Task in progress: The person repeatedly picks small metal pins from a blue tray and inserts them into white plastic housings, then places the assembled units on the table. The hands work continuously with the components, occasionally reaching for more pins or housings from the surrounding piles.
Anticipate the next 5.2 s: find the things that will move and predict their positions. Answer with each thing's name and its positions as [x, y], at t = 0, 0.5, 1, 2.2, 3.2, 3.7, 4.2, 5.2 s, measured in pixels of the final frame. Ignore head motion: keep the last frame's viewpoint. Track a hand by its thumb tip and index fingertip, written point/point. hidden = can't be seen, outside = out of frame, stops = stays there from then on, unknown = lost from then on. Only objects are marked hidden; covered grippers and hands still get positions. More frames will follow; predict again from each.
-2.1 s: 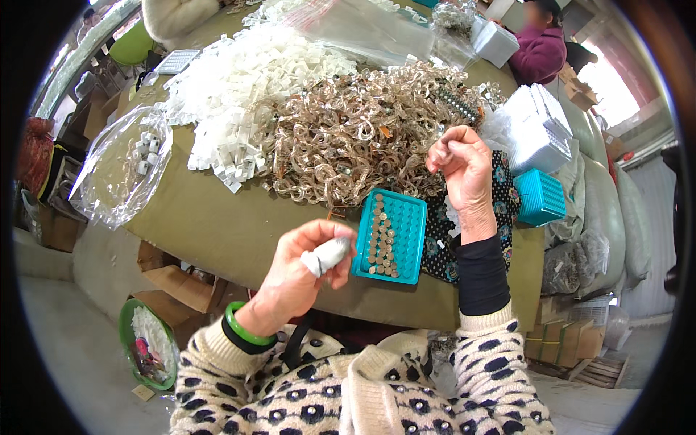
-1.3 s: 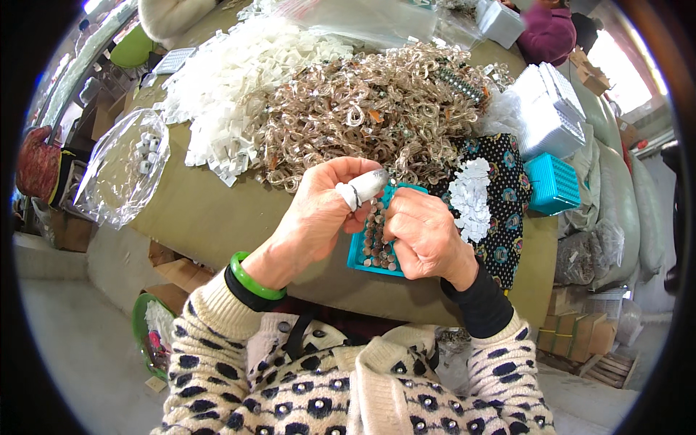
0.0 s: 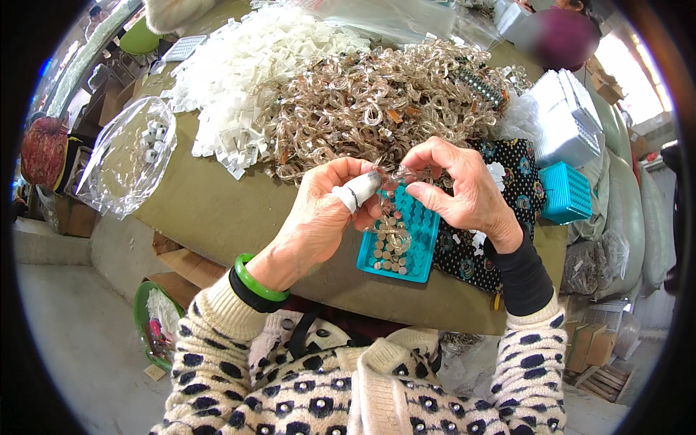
coiled clear wire with small circuit board: [391, 226] [374, 235] [371, 237] [374, 209] [360, 271] [361, 276] [345, 290] [349, 283]
left hand: [372, 172]/[380, 173] [366, 175]/[377, 171] [368, 188]/[373, 180] [368, 216]/[363, 200] [334, 273]/[349, 269] [327, 279]/[356, 267] [318, 283]/[339, 280] [251, 193]/[254, 180]
right hand: [411, 181]/[408, 164] [408, 180]/[406, 178] [401, 204]/[397, 194] [377, 230]/[384, 206] [373, 276]/[374, 271] [374, 277]/[375, 276] [360, 284]/[353, 282] [355, 288]/[358, 281]

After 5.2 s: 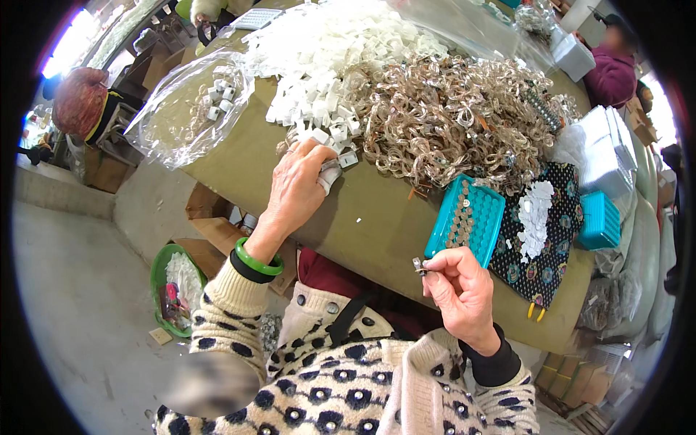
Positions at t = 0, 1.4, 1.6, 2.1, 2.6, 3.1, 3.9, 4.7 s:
coiled clear wire with small circuit board: [421, 266] [453, 255] [448, 253] [445, 257] [466, 278] [456, 280] [435, 275] [418, 289]
white hinged plastic housing: [329, 169] [440, 235] [440, 240] [442, 243] [436, 238] [433, 232] [419, 241] [420, 250]
white hinged plastic housing: hidden [415, 246] [414, 248] [412, 251] [410, 249] [403, 247] [394, 255] [396, 253]
left hand: [324, 167]/[330, 155] [421, 254]/[432, 229] [428, 265]/[433, 235] [430, 268]/[435, 245] [427, 261]/[427, 239] [427, 253]/[424, 236] [419, 254]/[413, 226] [415, 261]/[417, 248]
right hand: [426, 273]/[430, 266] [457, 264]/[464, 259] [452, 264]/[457, 260] [452, 261]/[455, 257] [445, 264]/[449, 257] [446, 260]/[452, 258] [433, 264]/[432, 268] [471, 224]/[479, 224]

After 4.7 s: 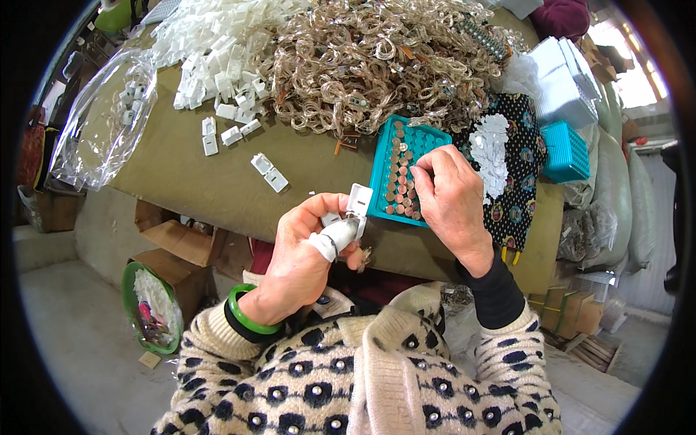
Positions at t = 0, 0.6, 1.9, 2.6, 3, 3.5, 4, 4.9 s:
coiled clear wire with small circuit board: [363, 257] [368, 245] [363, 250] [364, 241] [356, 246] [360, 256] [365, 268] [368, 265]
white hinged plastic housing: [357, 211] [367, 189] [379, 192] [356, 186] [350, 187] [350, 190] [365, 191] [380, 210]
white hinged plastic housing: [329, 220] [338, 204] [343, 213] hidden hidden hidden hidden hidden
left hand: [353, 226]/[354, 210] [358, 207]/[363, 186] [375, 218]/[372, 201] [336, 199]/[346, 182] [334, 196]/[343, 187] [333, 202]/[341, 195] [351, 214]/[354, 203] [357, 208]/[364, 194]
right hand: [416, 171]/[426, 169] [413, 156]/[414, 150] [393, 202]/[395, 191] [389, 169]/[395, 161] [367, 206]/[377, 190] [355, 212]/[366, 206] [367, 206]/[366, 155] [372, 225]/[374, 198]

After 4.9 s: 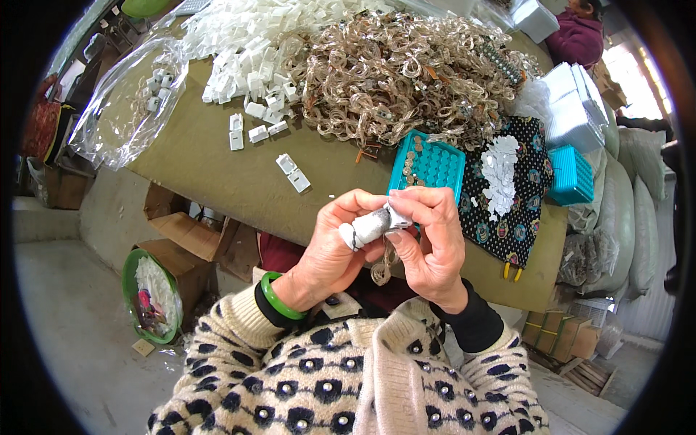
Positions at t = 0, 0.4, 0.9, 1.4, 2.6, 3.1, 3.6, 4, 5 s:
coiled clear wire with small circuit board: [382, 266] [361, 277] hidden hidden hidden hidden hidden hidden hidden
white hinged plastic housing: [397, 215] [386, 223] [382, 214] [391, 227] [387, 228] [378, 232] [162, 65] hidden hidden
white hinged plastic housing: [293, 173] [293, 173] [293, 173] [293, 173] [293, 173] [293, 173] [293, 173] [293, 173] [371, 255]
small white plastic tab: hidden hidden [474, 199] [432, 226] [396, 226] hidden hidden hidden hidden
left hand: [376, 212]/[382, 201] [375, 218]/[382, 208] [364, 215]/[378, 198] [373, 222]/[391, 205] [364, 223]/[384, 205] [367, 226]/[378, 215] [152, 88]/[159, 57] [265, 169]/[283, 145] [358, 251]/[359, 239]
right hand: [388, 229]/[393, 203] [384, 231]/[391, 202] [475, 205]/[476, 196] [435, 230]/[438, 223] [397, 230]/[407, 225] [395, 237]/[391, 232] [343, 236]/[342, 230] [315, 196]/[327, 192] [378, 250]/[385, 239]

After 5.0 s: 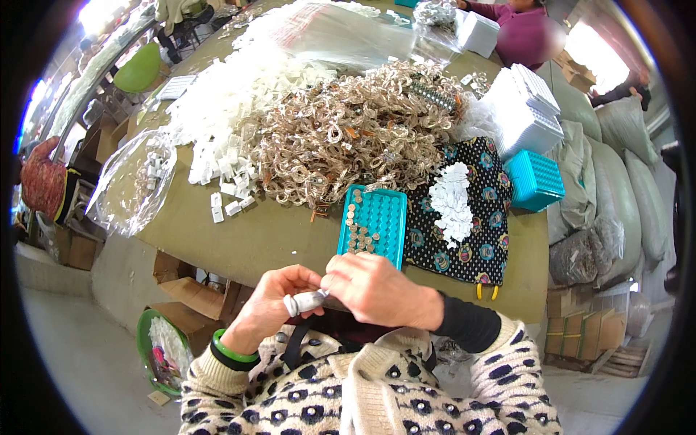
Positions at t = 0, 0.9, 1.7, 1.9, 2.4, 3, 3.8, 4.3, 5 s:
white hinged plastic housing: [324, 295] [345, 272] [273, 272] [273, 279] [271, 273] [281, 257] [314, 247] [312, 250] [307, 250]
coiled clear wire with small circuit board: hidden [413, 140] [313, 260] [318, 269] [341, 271] [336, 296] [348, 294] [353, 301] [327, 262]
left hand: [319, 294]/[322, 284] [335, 281]/[345, 266] [307, 265]/[309, 264] [307, 272]/[309, 272] [303, 272]/[305, 267] [278, 253]/[312, 261] [308, 260]/[319, 236] [308, 269]/[312, 248] [316, 269]/[308, 252]
right hand: [333, 291]/[337, 281] [413, 130]/[417, 134] [324, 263]/[317, 260] [326, 265]/[323, 261] [327, 273]/[326, 259] [333, 271]/[329, 264] [338, 265]/[341, 255] [339, 265]/[341, 261] [336, 271]/[322, 263]

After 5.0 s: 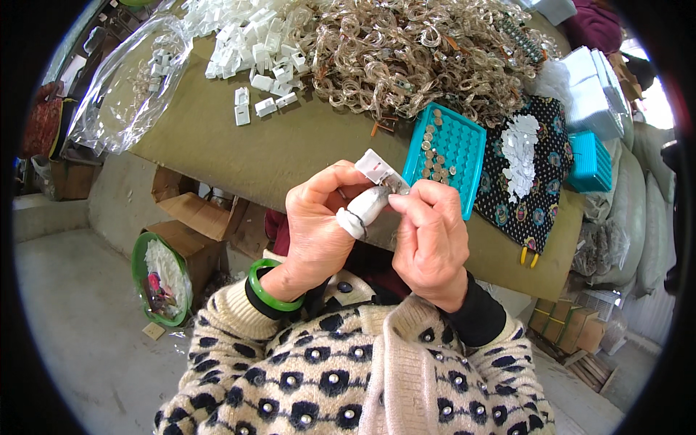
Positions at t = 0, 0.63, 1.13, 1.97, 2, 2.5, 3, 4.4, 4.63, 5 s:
white hinged plastic housing: [382, 174] [371, 175] [388, 182] [396, 186] [398, 182] [402, 183] [399, 190] [421, 187] [424, 194] [407, 193]
coiled clear wire with small circuit board: [399, 192] [401, 242] [375, 238] hidden hidden hidden hidden hidden hidden hidden
left hand: [381, 200]/[373, 176] [365, 186]/[371, 159] [365, 194]/[384, 175] [384, 198]/[392, 176] [386, 199]/[393, 175] [398, 211]/[398, 181] [392, 206]/[395, 184] [398, 203]/[410, 186] [401, 218]/[410, 195] [394, 218]/[398, 196]
right hand: [405, 205]/[397, 195] [393, 207]/[403, 196] [454, 172]/[456, 158] [442, 178]/[446, 174] [442, 179]/[446, 174] [413, 206]/[410, 193] [422, 199]/[424, 189] [426, 206]/[434, 196] [423, 213]/[433, 189] [408, 205]/[412, 153]

